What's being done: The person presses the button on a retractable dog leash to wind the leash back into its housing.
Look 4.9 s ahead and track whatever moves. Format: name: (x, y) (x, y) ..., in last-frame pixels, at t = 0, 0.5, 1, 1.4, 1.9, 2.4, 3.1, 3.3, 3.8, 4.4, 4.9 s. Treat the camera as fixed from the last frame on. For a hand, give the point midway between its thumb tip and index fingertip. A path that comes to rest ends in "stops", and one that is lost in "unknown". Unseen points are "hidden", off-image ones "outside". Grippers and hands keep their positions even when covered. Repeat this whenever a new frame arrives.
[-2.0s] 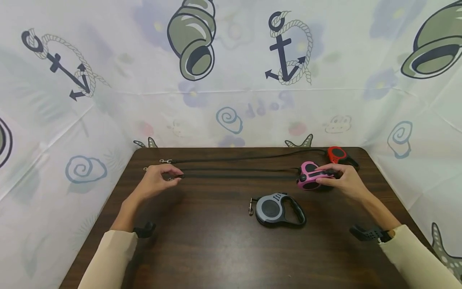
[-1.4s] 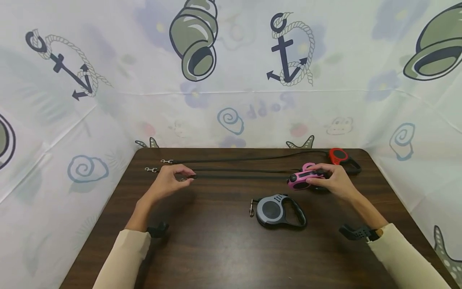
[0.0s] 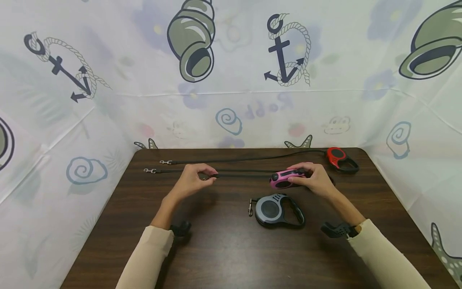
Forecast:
pink retractable dog leash: (289, 178) (281, 179) (277, 178) (274, 178) (270, 179) (269, 180) (268, 182) (268, 183) stops
left hand: (210, 177) (217, 178) (226, 178) (234, 179) (241, 179) (244, 180) (245, 179) (245, 180) (246, 181) (245, 180) (237, 181)
right hand: (283, 174) (276, 175) (271, 173) (267, 175) (264, 174) (262, 174) (263, 173) (264, 174) (266, 176) (269, 177) (277, 176)

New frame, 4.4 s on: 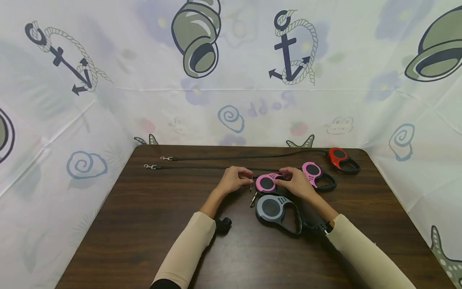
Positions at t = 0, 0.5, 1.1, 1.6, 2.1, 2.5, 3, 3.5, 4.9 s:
left hand: (247, 178) (238, 179) (220, 179) (206, 178) (186, 172) (169, 168) (161, 167) (156, 167) (154, 171)
right hand: (270, 176) (279, 175) (291, 177) (304, 180) (310, 181) stops

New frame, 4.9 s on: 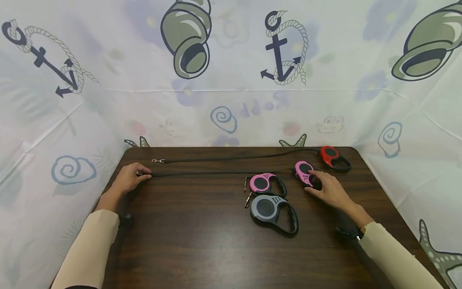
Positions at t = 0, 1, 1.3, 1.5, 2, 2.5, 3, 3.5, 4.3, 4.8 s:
pink retractable dog leash: (308, 173) (308, 173) (308, 174) (309, 174) (312, 171) (317, 170) (321, 169) (323, 176) (326, 178) (325, 180)
left hand: (146, 175) (144, 173) (143, 173) (142, 172) (142, 171) (143, 175) (141, 176) (138, 174) (135, 177) (134, 178)
right hand: (301, 180) (298, 178) (298, 178) (299, 176) (302, 171) (307, 170) (311, 168) (314, 171) (320, 169) (320, 171)

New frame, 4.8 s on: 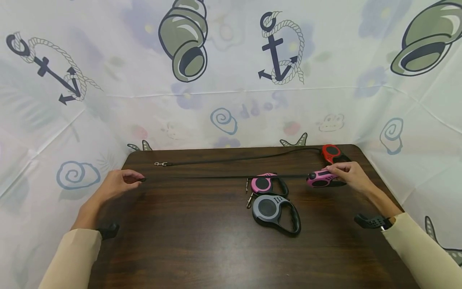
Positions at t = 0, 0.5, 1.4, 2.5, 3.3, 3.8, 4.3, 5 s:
pink retractable dog leash: (326, 178) (325, 178) (324, 177) (317, 176) (310, 176) (304, 175) (300, 178) (294, 178)
left hand: (136, 181) (135, 181) (137, 179) (144, 179) (152, 177) (158, 177) (166, 177) (175, 177)
right hand: (321, 170) (320, 171) (319, 169) (310, 172) (302, 172) (296, 172) (293, 173) (288, 172)

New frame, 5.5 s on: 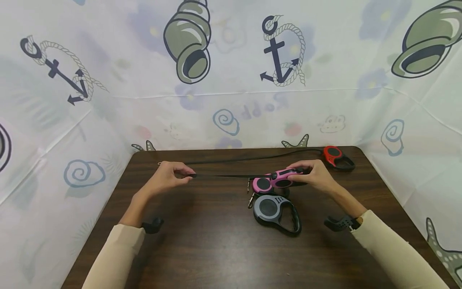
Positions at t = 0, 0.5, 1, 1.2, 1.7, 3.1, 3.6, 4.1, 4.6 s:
pink retractable dog leash: (288, 177) (280, 178) (273, 180) (271, 180) (264, 180) (249, 182) (246, 180) (236, 180) (225, 180)
left hand: (187, 177) (194, 179) (201, 181) (203, 181) (210, 183) (222, 185) (218, 180) (212, 179) (202, 178)
right hand: (283, 173) (275, 174) (266, 175) (264, 176) (257, 177) (242, 178) (238, 173) (229, 172) (218, 172)

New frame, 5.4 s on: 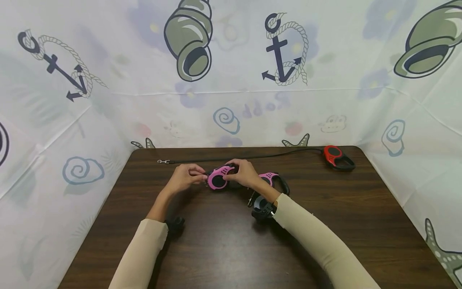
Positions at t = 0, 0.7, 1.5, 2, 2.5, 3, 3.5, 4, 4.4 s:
left hand: (200, 176) (202, 175) (202, 178) (195, 174) (185, 170) (177, 168) (171, 165) (168, 164) (168, 164)
right hand: (218, 172) (222, 171) (222, 174) (228, 169) (243, 167) (264, 165) (287, 165) (308, 162) (321, 164)

